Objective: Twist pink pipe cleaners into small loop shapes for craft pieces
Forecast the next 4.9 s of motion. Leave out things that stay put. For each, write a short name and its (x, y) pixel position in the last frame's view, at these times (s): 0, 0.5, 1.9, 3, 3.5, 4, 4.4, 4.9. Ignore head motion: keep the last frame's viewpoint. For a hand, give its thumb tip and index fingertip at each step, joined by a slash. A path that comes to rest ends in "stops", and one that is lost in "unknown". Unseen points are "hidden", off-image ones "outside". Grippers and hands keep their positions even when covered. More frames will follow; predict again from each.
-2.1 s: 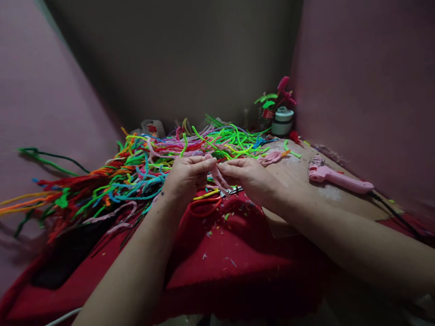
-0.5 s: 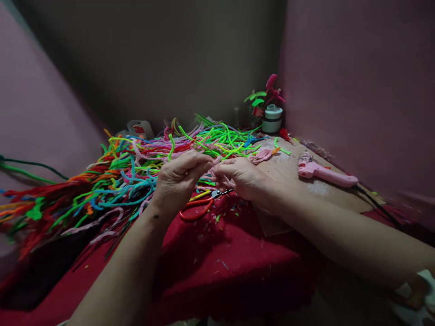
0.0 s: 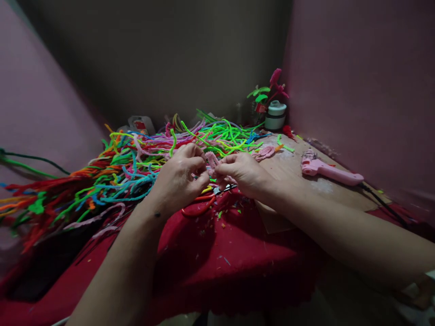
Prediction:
left hand: (209, 171)/(206, 180) (212, 174)/(208, 183) (207, 160)/(203, 167) (208, 162)/(208, 169) (212, 168)/(205, 181) (213, 183)/(212, 189) (209, 172)/(209, 161) (212, 166)/(207, 168)

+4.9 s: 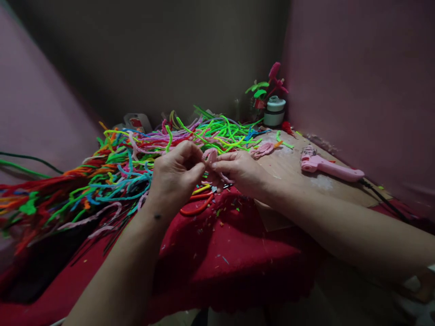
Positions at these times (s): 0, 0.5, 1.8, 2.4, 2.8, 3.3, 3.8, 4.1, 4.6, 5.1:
pink pipe cleaner loop: (210, 159) (212, 155) (215, 155) (216, 162) (212, 158) (202, 153) (203, 153) (204, 153) (209, 155) (212, 159)
left hand: (209, 164)/(204, 165) (212, 166)/(210, 154) (214, 165)/(211, 164) (221, 176)/(215, 171) (211, 164)/(207, 172) (205, 164)/(202, 167) (209, 165)/(207, 165) (209, 163)/(207, 161) (213, 163)/(215, 159) (214, 170)/(215, 170)
right hand: (211, 168)/(214, 174) (212, 166)/(211, 164) (214, 159)/(217, 162) (212, 158)/(216, 166) (212, 155)/(214, 166) (213, 152)/(218, 154) (210, 156)/(216, 160) (207, 160)/(211, 164) (209, 159)/(213, 166) (211, 152)/(216, 163)

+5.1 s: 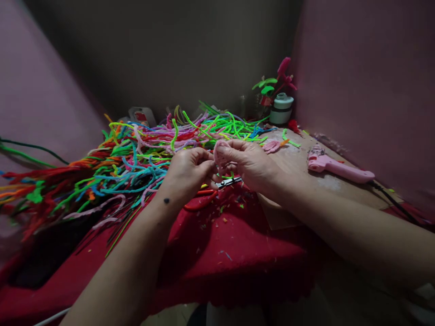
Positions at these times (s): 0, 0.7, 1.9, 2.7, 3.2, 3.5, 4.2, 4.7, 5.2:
pink pipe cleaner loop: (219, 154) (219, 163) (214, 160) (213, 166) (216, 168) (216, 157) (218, 158) (206, 162) (213, 162)
left hand: (220, 165)/(220, 166) (212, 176)/(213, 173) (219, 156)/(215, 154) (215, 159)/(215, 161) (214, 159)/(214, 163) (218, 158)/(218, 157) (211, 171)/(208, 179) (216, 161)/(212, 166) (218, 158)/(210, 171)
right hand: (218, 147)/(222, 158) (216, 150)/(220, 159) (213, 165)/(216, 177) (211, 169)/(221, 180) (210, 169)/(220, 183) (210, 158)/(221, 174) (213, 156)/(225, 175) (208, 165)/(215, 172) (216, 166)/(218, 175)

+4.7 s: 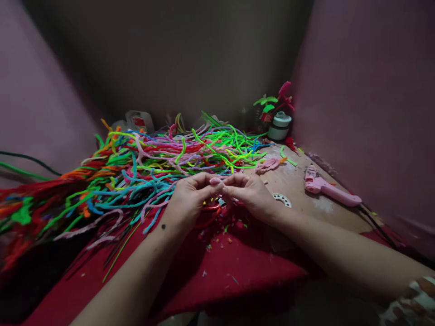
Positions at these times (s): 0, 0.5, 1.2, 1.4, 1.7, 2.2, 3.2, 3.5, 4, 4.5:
pink pipe cleaner loop: (216, 184) (223, 184) (222, 186) (225, 187) (221, 190) (219, 192) (217, 185) (218, 187) (223, 194) (232, 180)
left hand: (226, 184)/(221, 188) (229, 181)/(220, 194) (224, 185)/(219, 195) (225, 186)/(221, 196) (226, 187)/(222, 191) (223, 179)/(221, 186) (222, 181)/(218, 184) (221, 178)/(215, 185) (227, 181)/(225, 185) (226, 188)/(222, 196)
right hand: (219, 188)/(223, 193) (225, 188)/(226, 197) (221, 188)/(224, 193) (222, 190)/(225, 195) (218, 194)/(220, 196) (216, 197)/(228, 205) (217, 193)/(226, 201) (217, 194)/(226, 200) (223, 195)/(234, 200) (225, 180)/(235, 194)

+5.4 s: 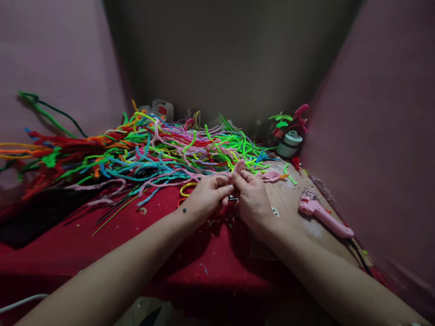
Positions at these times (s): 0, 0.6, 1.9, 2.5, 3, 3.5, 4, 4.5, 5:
pink pipe cleaner loop: (237, 174) (232, 174) (218, 189) (218, 190) (217, 186) (221, 179) (219, 181) stops
left hand: (239, 188)/(232, 197) (228, 178)/(226, 181) (222, 179)/(219, 179) (224, 184)/(219, 187) (221, 178)/(218, 183) (222, 186)/(217, 188) (223, 184)/(223, 186) (223, 181)/(220, 186) (228, 182)/(219, 192)
right hand: (230, 170)/(231, 180) (229, 171)/(233, 184) (213, 194)/(222, 202) (216, 193)/(224, 203) (217, 193)/(222, 204) (220, 179)/(225, 197) (218, 185)/(224, 200) (218, 185)/(220, 196) (222, 189)/(219, 197)

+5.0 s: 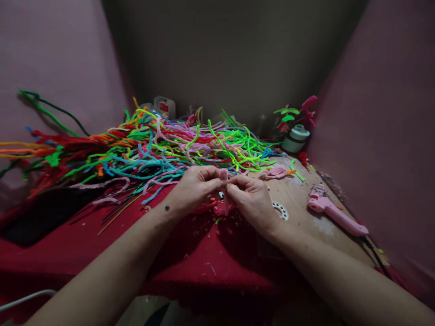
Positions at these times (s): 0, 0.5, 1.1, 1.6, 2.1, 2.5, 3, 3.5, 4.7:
pink pipe cleaner loop: (224, 180) (225, 181) (221, 180) (225, 186) (225, 190) (222, 188) (222, 188) (230, 178) (229, 175)
left hand: (235, 179)/(225, 189) (226, 180)/(220, 193) (227, 181)/(224, 182) (228, 182)/(226, 183) (230, 181)/(228, 187) (225, 174)/(224, 182) (222, 174)/(222, 182) (220, 163)/(218, 172) (229, 183)/(226, 180)
right hand: (228, 186)/(225, 195) (227, 186)/(224, 196) (221, 185)/(224, 197) (220, 187)/(229, 198) (221, 195)/(226, 201) (218, 193)/(225, 207) (218, 190)/(221, 201) (226, 177)/(230, 189) (228, 177)/(232, 189)

